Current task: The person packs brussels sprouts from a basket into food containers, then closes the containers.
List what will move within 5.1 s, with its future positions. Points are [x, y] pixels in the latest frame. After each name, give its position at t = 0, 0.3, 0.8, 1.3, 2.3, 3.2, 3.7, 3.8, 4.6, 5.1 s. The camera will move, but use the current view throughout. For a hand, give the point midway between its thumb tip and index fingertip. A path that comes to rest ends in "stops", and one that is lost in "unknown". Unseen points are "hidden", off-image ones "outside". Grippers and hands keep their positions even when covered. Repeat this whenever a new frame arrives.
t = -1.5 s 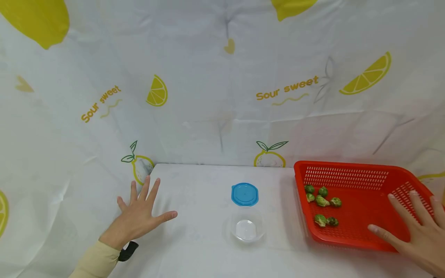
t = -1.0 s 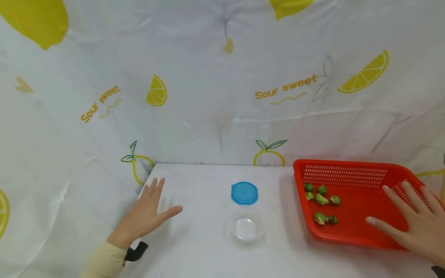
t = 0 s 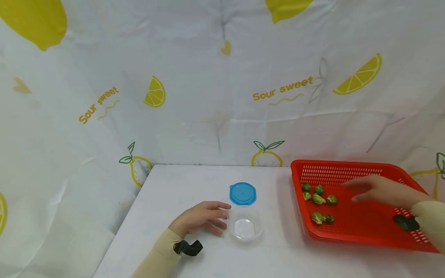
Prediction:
yellow-green brussels sprout: [332, 199] [332, 199] [332, 199] [331, 199] [339, 198] [282, 200] [250, 210] [246, 212] [239, 218] [236, 221]
right hand: [354, 194] [346, 196] [338, 197] [338, 199] [346, 199] [289, 205] [258, 215] [253, 217] [247, 225] [244, 228]

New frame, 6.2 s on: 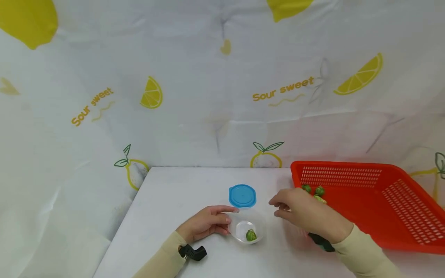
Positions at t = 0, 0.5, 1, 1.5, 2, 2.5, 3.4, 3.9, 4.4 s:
round green brussels sprout: [320, 191] [320, 191] [320, 191] [319, 191] [320, 189] [327, 188] [271, 199] [247, 212] [241, 219]
right hand: [278, 215] [324, 192] [325, 190] [325, 192] [326, 191] [333, 192] [275, 204] [251, 215] [246, 224]

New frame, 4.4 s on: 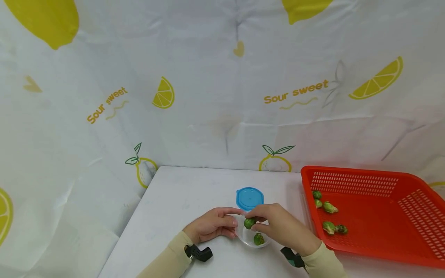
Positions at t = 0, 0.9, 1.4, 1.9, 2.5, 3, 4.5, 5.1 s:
round green brussels sprout: [249, 222] [249, 226] [248, 234] stops
small dark green brussels sprout: [341, 229] [341, 229] [341, 229] [341, 229] [341, 229] [341, 229] [343, 223] [344, 213]
right hand: [254, 227] [253, 231] [253, 238] [255, 236] [308, 218] [347, 218] [351, 224] [351, 215]

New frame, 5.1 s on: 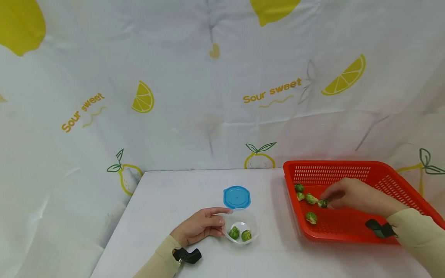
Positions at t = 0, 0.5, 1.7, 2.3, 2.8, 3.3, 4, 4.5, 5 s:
small dark green brussels sprout: [323, 203] [292, 194] [236, 217] [235, 221] stops
right hand: [330, 205] [297, 197] [241, 220] [239, 224] [239, 222] [246, 217] [309, 204] [318, 212] [313, 217]

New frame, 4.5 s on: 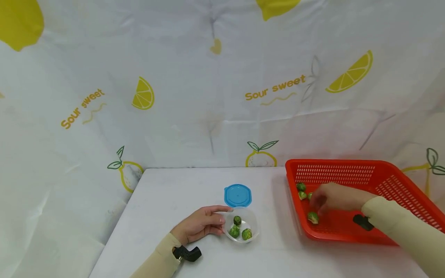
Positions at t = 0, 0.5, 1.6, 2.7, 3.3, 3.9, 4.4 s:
large light green brussels sprout: [313, 218] [312, 218] [316, 204] [280, 191] [244, 212] [244, 219] [245, 221]
right hand: [320, 212] [315, 217] [321, 205] [283, 193] [248, 213] [248, 222] [249, 223]

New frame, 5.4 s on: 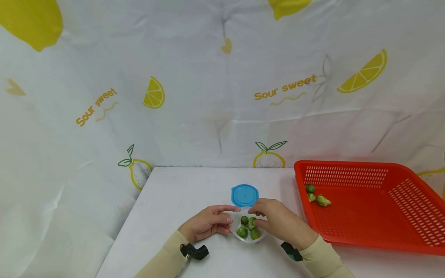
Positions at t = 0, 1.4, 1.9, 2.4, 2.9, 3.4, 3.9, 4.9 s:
pale oblong brussels sprout: [323, 201] [323, 201] [323, 201] [322, 200] [321, 199] [324, 198] [329, 196] [276, 206]
right hand: [257, 222] [331, 195] [328, 200] [327, 201] [325, 200] [328, 200] [333, 198] [279, 208]

